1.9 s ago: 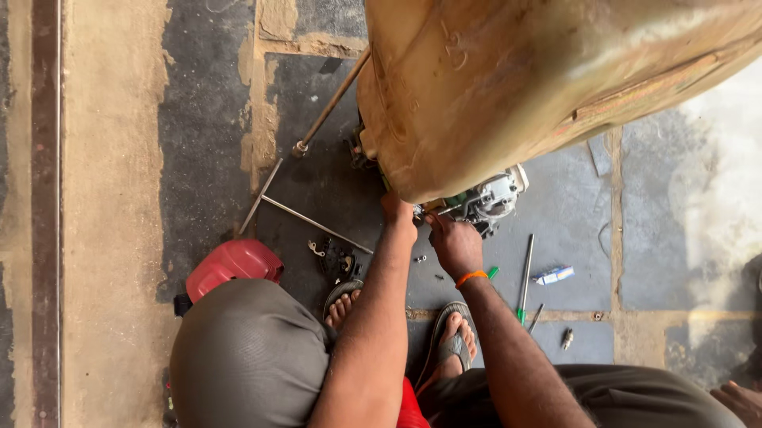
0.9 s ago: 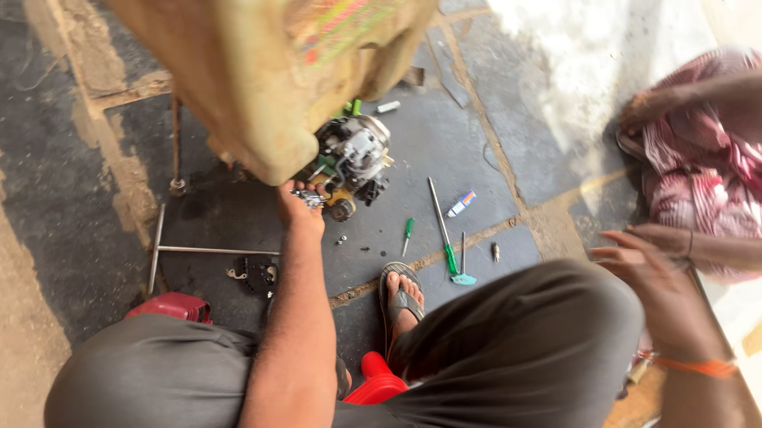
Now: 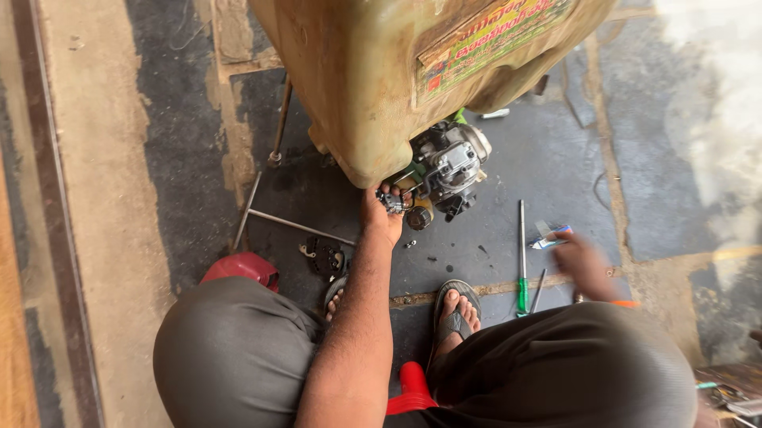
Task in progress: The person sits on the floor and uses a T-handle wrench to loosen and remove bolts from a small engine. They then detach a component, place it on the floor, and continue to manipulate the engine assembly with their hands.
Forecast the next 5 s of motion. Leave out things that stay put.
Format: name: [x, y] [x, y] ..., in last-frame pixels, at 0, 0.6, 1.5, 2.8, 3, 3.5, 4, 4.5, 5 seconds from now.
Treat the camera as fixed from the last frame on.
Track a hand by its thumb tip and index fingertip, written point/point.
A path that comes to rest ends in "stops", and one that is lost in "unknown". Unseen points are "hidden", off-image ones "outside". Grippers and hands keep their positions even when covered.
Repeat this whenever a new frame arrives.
small green-handled screwdriver: [550, 238] [474, 219] [422, 224] [420, 226] [421, 226] [422, 222] stops
small metal carburetor: [391, 202] [414, 197] [419, 206] [413, 207] stops
left hand: [377, 175]/[382, 186] [397, 171]/[403, 178] [395, 175]/[402, 188] [393, 174]/[399, 190] stops
right hand: [553, 244]/[541, 230] [486, 226]/[476, 232] [431, 222]/[422, 232] [430, 226]/[420, 233] [431, 225]/[421, 233] [430, 222]/[418, 229] [426, 219]/[417, 230] [425, 219]/[417, 227] [425, 220]/[421, 234]

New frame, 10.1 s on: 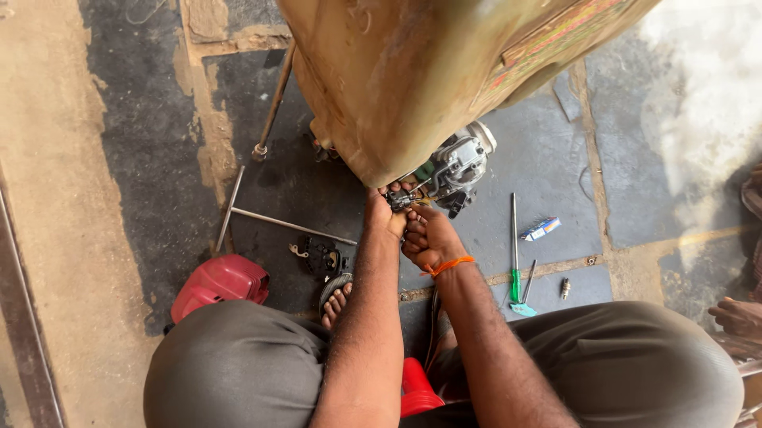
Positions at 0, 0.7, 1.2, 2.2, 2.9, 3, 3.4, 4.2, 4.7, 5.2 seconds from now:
small metal carburetor: [399, 200] [404, 196] [406, 197] [407, 197] [413, 198] stops
left hand: [373, 157]/[382, 177] [379, 156]/[386, 173] [379, 158]/[389, 174] [376, 157]/[389, 175] [384, 160]/[392, 171] [389, 158]/[394, 174] [402, 154]/[402, 176] [393, 149]/[397, 178] [408, 148]/[408, 173] [399, 146]/[403, 169]
right hand: [416, 205]/[416, 215] [422, 209]/[414, 220] [424, 210]/[415, 221] [424, 208]/[420, 225] [428, 209]/[425, 225] [429, 210]/[425, 223] [432, 208]/[429, 217] [432, 210]/[432, 219] [432, 211]/[431, 219] [429, 205]/[429, 209]

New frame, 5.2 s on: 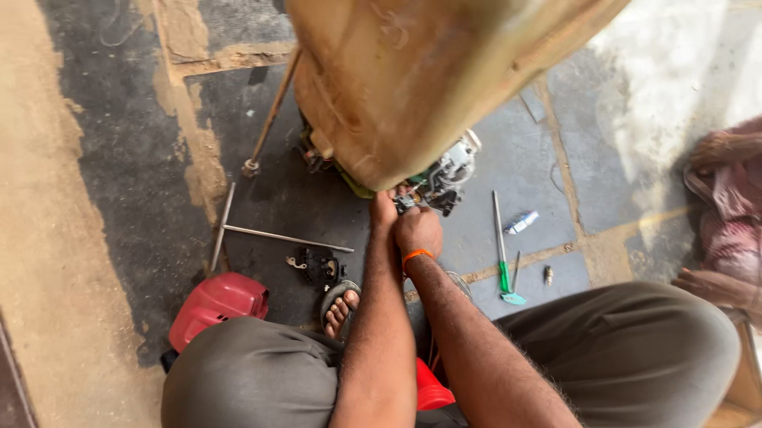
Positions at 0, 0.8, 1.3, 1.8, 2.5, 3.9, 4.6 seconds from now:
small metal carburetor: [405, 203] [394, 206] [402, 202] [408, 205] [392, 207] [387, 205] [382, 204]
left hand: [382, 155]/[388, 176] [369, 163]/[378, 186] [383, 155]/[395, 163] [390, 154]/[399, 175] [376, 159]/[379, 185] [372, 144]/[372, 141] [374, 149]/[376, 148]
right hand: [413, 210]/[413, 213] [406, 220]/[402, 226] [413, 216]/[415, 217] [417, 211]/[419, 213] [429, 249]/[430, 250] [404, 222]/[398, 203] [398, 216]/[400, 206]

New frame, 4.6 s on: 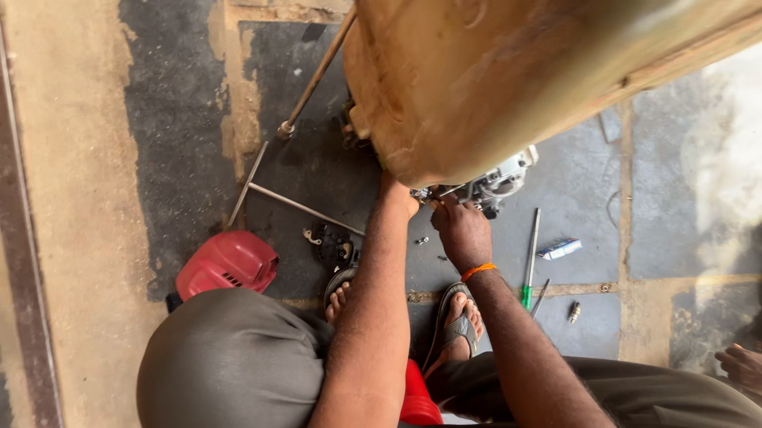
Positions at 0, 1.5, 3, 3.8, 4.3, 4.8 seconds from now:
small green-handled screwdriver: hidden [477, 251] [482, 236] [437, 217] stops
small metal carburetor: [420, 194] [407, 184] [411, 196] [417, 191] [432, 201] [437, 202]
left hand: [425, 134]/[428, 133] [409, 172]/[409, 165] [422, 176]/[393, 169] [419, 205]/[410, 172] [439, 219]/[417, 189] [447, 213]/[420, 192]
right hand: [433, 210]/[438, 200] [737, 384]/[747, 384] [474, 232]/[468, 240] [434, 220]/[433, 222] [445, 221]/[439, 231] [441, 221]/[437, 227]

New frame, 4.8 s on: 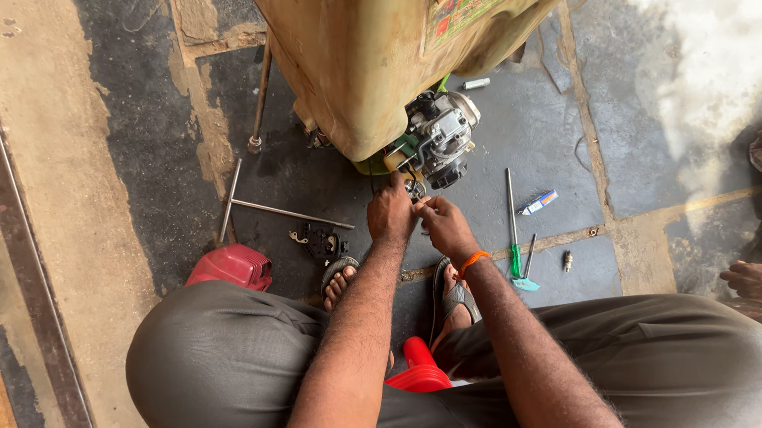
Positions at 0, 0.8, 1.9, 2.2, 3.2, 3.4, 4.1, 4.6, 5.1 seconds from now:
left hand: [425, 196]/[395, 182] [427, 199]/[395, 183] [408, 202]/[397, 189] [403, 202]/[397, 189] [408, 201]/[400, 192] [413, 198]/[400, 190] [408, 188]/[400, 180] [405, 196]/[399, 183] [417, 206]/[402, 178]

